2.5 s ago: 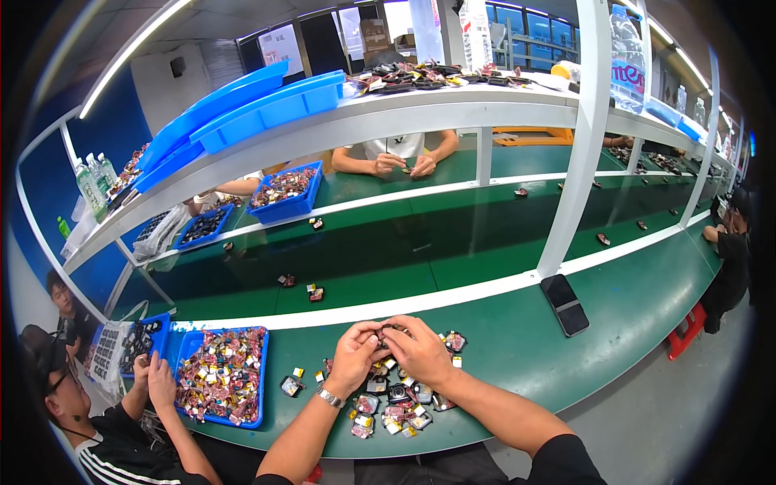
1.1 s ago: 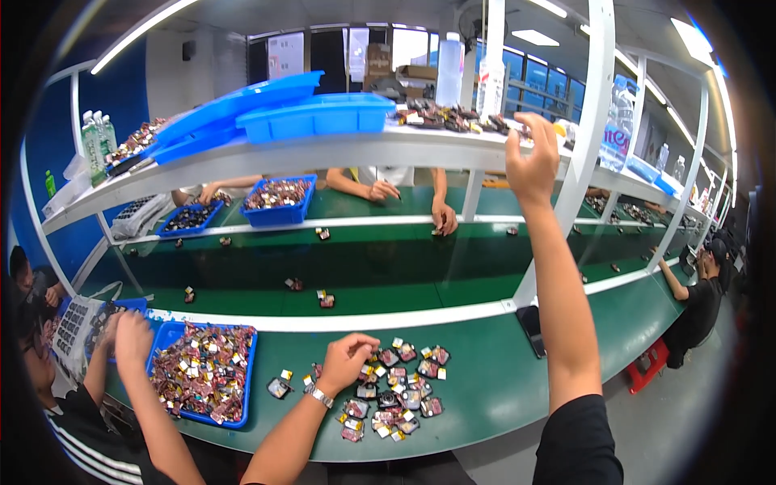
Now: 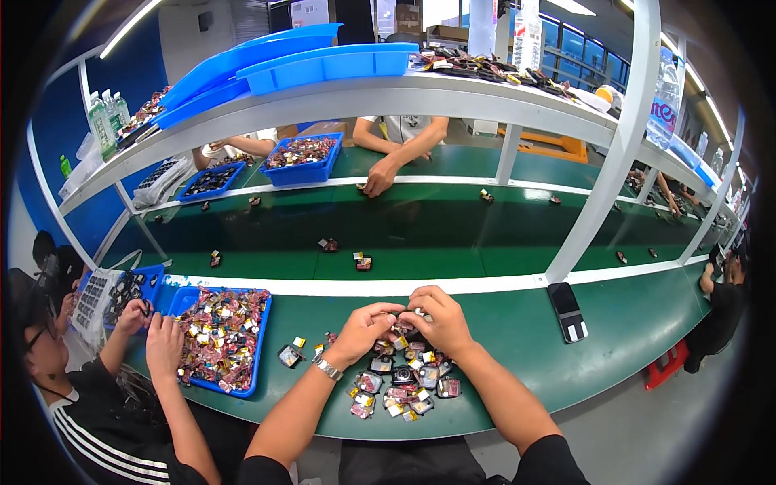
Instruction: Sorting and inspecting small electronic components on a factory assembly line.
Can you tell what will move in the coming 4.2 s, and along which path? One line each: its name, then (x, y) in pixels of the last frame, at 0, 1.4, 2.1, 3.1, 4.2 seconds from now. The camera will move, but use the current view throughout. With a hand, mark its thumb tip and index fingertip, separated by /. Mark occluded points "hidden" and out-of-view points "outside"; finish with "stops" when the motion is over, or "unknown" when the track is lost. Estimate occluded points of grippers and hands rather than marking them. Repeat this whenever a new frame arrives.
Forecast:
small black module with circuit board and battery: (406, 319) (404, 318) (402, 317) (400, 314) (462, 259)
left hand: (393, 318)/(402, 309) (391, 324)/(396, 309) (389, 320)/(394, 309) (387, 318)/(391, 306) (380, 309)/(383, 297)
right hand: (404, 317)/(408, 305) (401, 330)/(401, 323) (398, 328)/(394, 319) (399, 324)/(398, 316) (464, 253)/(470, 252)

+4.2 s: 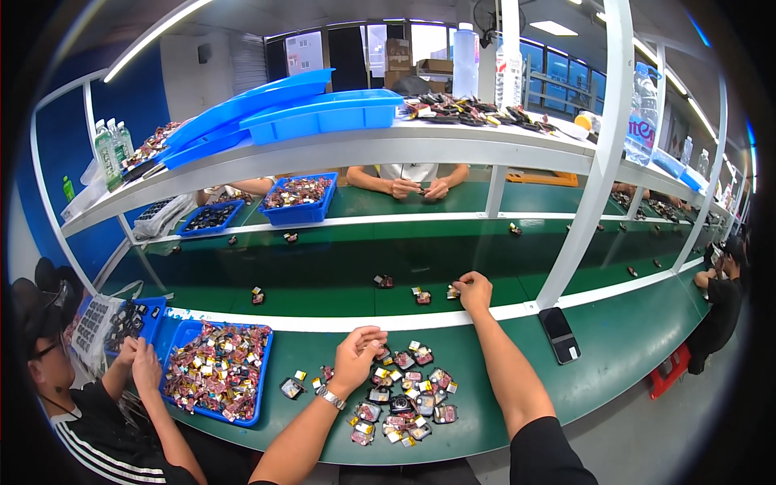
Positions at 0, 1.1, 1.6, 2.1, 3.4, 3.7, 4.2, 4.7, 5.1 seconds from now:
small black module with circuit board and battery: (453, 291) (524, 281) stops
small black module with circuit board and battery: (422, 296) (394, 345) (388, 346) (396, 348) (402, 345) (401, 345) (401, 347) (403, 346) (392, 334)
left hand: (376, 342)/(378, 330) (382, 346)/(390, 333) (383, 347)/(388, 335) (389, 356)/(392, 339) (381, 349)/(384, 340) (379, 347)/(383, 337) (380, 347)/(385, 337) (382, 349)/(387, 338) (374, 342)/(377, 326)
right hand: (456, 284)/(461, 283) (394, 352)/(398, 338) (397, 354)/(395, 348) (399, 357)/(397, 353) (389, 357)/(383, 347) (390, 355)/(388, 344) (391, 352)/(393, 344) (390, 351)/(393, 347) (384, 342)/(385, 329)

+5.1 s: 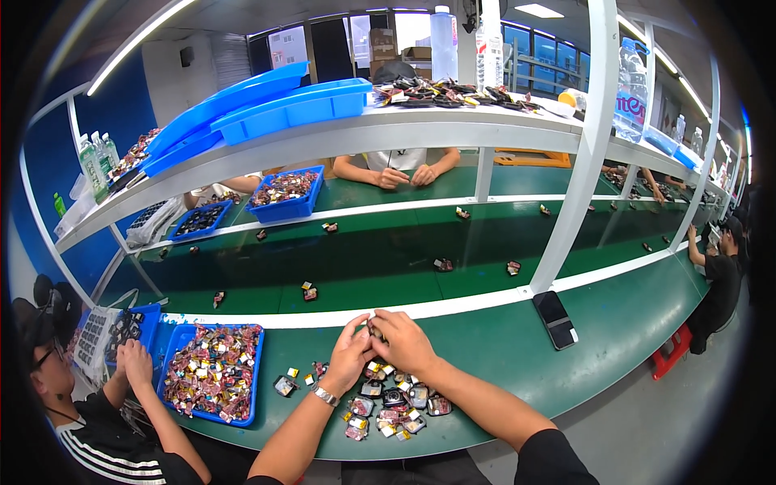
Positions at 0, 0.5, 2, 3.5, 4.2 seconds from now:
small black module with circuit board and battery: (372, 329) (481, 276) stops
small black module with circuit board and battery: (443, 264) (442, 265) (377, 343) (385, 340) (386, 341)
left hand: (367, 335)/(369, 319) (366, 336)/(368, 322) (375, 336)/(383, 327) (379, 346)/(387, 335) (378, 345)/(387, 334)
right hand: (377, 335)/(377, 322) (433, 269)/(454, 255) (392, 350)/(389, 340) stops

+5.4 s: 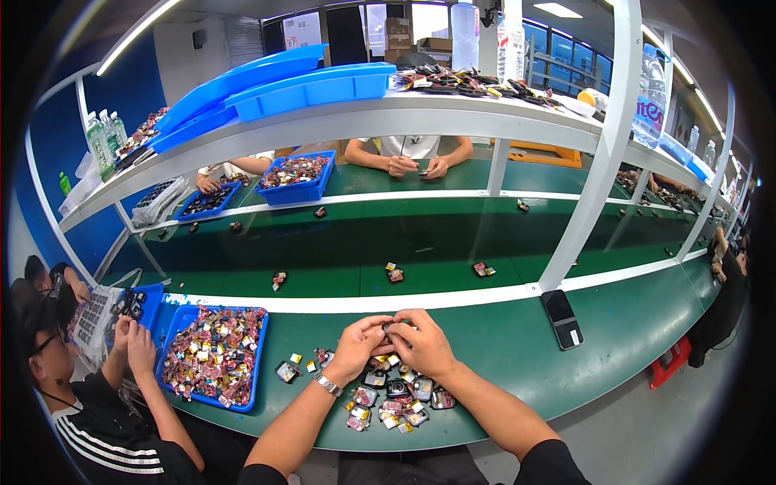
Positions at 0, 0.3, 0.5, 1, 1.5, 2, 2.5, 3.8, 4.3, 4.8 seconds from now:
small black module with circuit board and battery: (389, 330) (387, 331) (388, 332) (406, 333) (459, 269) (475, 272) stops
small black module with circuit board and battery: (394, 273) (394, 273) (394, 273) (394, 273) (394, 273) (428, 271) (362, 347) (377, 335) (383, 335) (392, 337)
left hand: (384, 331)/(392, 320) (382, 330)/(390, 321) (382, 330)/(390, 321) (383, 333)/(390, 322) (377, 326)/(378, 310) (371, 321)/(376, 315) (378, 322)/(392, 319) (379, 328)/(385, 316) (383, 331)/(389, 318) (387, 338)/(393, 321)
right hand: (395, 337)/(394, 331) (394, 337)/(394, 330) (395, 336)/(391, 329) (394, 333)/(395, 324) (454, 266)/(463, 259) (418, 283)/(433, 266) (396, 341)/(390, 313) (396, 335)/(390, 326) (397, 340)/(392, 332) (397, 342)/(396, 337)

